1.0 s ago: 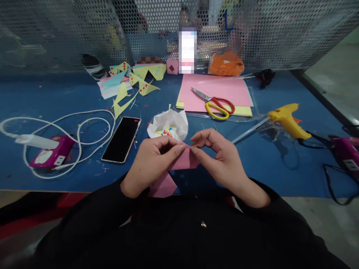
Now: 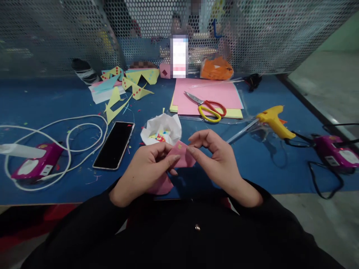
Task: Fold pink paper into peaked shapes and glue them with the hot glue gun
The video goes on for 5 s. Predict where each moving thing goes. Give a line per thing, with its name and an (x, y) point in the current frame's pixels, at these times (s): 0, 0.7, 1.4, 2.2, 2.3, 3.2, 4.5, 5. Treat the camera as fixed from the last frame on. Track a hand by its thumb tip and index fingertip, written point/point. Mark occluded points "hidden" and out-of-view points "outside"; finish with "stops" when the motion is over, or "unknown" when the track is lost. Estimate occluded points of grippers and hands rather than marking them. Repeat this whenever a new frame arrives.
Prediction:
folded pink paper: (172, 164) (166, 156) (166, 153) (158, 149) stops
yellow hot glue gun: (274, 120) (272, 116) (250, 130) (205, 159) (205, 160) (207, 162) (209, 162) (210, 163)
left hand: (184, 155)/(182, 157) (176, 144)/(176, 147) (174, 139)/(175, 137) (167, 133)/(167, 136) (167, 134)/(167, 136) (167, 132)/(169, 138) stops
right hand: (191, 148)/(191, 142) (269, 129)/(276, 126) unknown

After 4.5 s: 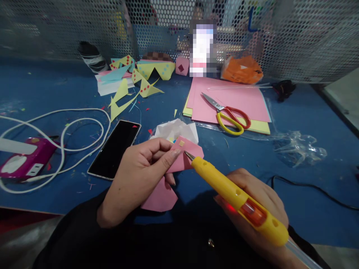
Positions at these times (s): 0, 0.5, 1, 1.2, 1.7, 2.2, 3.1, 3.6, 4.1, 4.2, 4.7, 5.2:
folded pink paper: (171, 170) (172, 170) (171, 169) (172, 169) (171, 169) (169, 170) (134, 161) (133, 160) (125, 157) (124, 158) (125, 157) (141, 148)
yellow hot glue gun: (240, 201) (240, 201) (238, 201) (239, 200) (241, 197) (357, 159) (312, 145) stops
left hand: (185, 150)/(185, 158) (185, 149)/(185, 157) (184, 149)/(184, 156) (184, 148)/(184, 157) (181, 148)/(183, 156) (179, 149)/(176, 152) (144, 140)/(146, 139) (138, 136)/(140, 140) (125, 132)/(128, 140) (125, 132)/(127, 140) (126, 132)/(127, 138) (145, 125)/(147, 125)
right hand: (219, 191)/(223, 196) (219, 191)/(223, 196) (220, 192)/(222, 195) (218, 192)/(224, 199) (221, 192)/(227, 197) (316, 166)/(298, 156) (316, 143)/(324, 125) (173, 144)/(171, 148) (162, 140)/(166, 146) (161, 140)/(165, 146) (170, 139)/(164, 141) (179, 140)/(181, 138)

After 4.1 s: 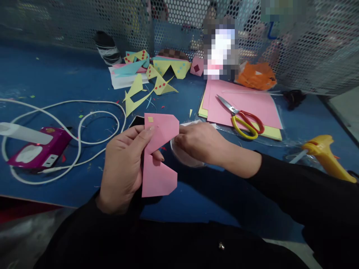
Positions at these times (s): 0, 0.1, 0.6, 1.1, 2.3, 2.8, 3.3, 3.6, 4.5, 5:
folded pink paper: (155, 152) (154, 153) (155, 152) (173, 144) (189, 147) (209, 159) (204, 165) (204, 171) (208, 165) (210, 168)
small yellow paper square: hidden hidden hidden (211, 137) (232, 132) (237, 144) (230, 151) (222, 155) (222, 156) (223, 158)
left hand: (157, 127)/(157, 135) (157, 127)/(157, 135) (159, 127)/(157, 134) (181, 121)/(179, 122) (201, 130)/(199, 125) (225, 148)/(212, 124) (222, 154)/(218, 154) (223, 158)/(222, 155) (222, 158)/(223, 159) (226, 162)/(226, 164)
right hand: (181, 138)/(183, 145) (180, 138)/(181, 144) (193, 138)/(185, 139) (211, 139)/(210, 137) (234, 135)/(233, 136) (239, 144)/(236, 144) (236, 151)/(233, 151) (229, 155)/(224, 155) (232, 154)/(227, 154) (232, 155)/(233, 160)

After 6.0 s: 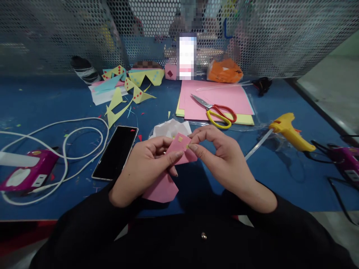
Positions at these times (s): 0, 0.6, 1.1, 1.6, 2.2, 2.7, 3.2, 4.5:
folded pink paper: (171, 164) (169, 168) (169, 168) (169, 167) (167, 172) (166, 174) (166, 174) (171, 168)
small yellow paper square: (188, 146) (183, 150) (183, 150) (181, 149) hidden hidden hidden (182, 149)
left hand: (187, 150)/(183, 149) (189, 151)/(185, 155) (190, 149)/(184, 157) (187, 148)/(181, 158) (185, 150)/(181, 156) (185, 150)/(178, 159) (185, 149)/(180, 158) (187, 156)/(183, 157)
right hand: (192, 145)/(193, 149) (189, 149)/(187, 151) (188, 148)/(188, 151) (191, 145)/(192, 136) (187, 150)/(185, 142) (187, 151)/(185, 143) (189, 150)/(186, 142) (194, 144)/(191, 136)

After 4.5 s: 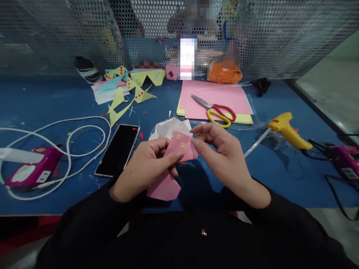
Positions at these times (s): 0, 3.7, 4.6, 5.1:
folded pink paper: (173, 163) (162, 148) stops
yellow hot glue gun: (287, 129) (217, 166) (220, 164) (221, 163)
small yellow paper square: (183, 145) (170, 133) stops
left hand: (188, 152)/(184, 154) (175, 140)/(173, 146) (172, 137)/(173, 143) (172, 137)/(172, 143)
right hand: (195, 141)/(192, 133) (203, 167)/(207, 169) unknown

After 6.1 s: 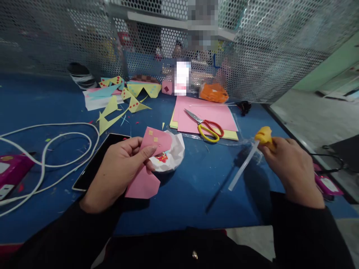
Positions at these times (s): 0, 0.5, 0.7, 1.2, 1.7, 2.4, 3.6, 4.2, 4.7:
folded pink paper: (148, 160) (140, 157) (137, 157) (129, 156) (128, 156) (129, 156) (180, 168) (176, 173) (175, 177)
yellow hot glue gun: (265, 138) (260, 141) (260, 141) (263, 147) stops
small yellow paper square: (156, 139) (146, 135) (142, 134) (132, 131) (131, 132) (133, 132) (195, 149) (188, 149) hidden
small yellow paper square: hidden hidden hidden hidden hidden (160, 144) (202, 154) (195, 161) (189, 165)
left hand: (161, 147)/(158, 151) (151, 141)/(148, 148) (148, 141)/(146, 146) (138, 138)/(139, 142) (137, 140)/(138, 146) (140, 139)/(139, 145) (194, 166)/(183, 135) (191, 165)/(187, 167) (188, 167)/(189, 170)
right hand: (261, 142)/(267, 149) (256, 146)/(263, 155) (258, 144)/(266, 143) (167, 148)/(167, 150) (164, 148)/(165, 151) (166, 144)/(162, 147) (205, 153)/(202, 156) (202, 157)/(196, 160) (195, 161)/(191, 165)

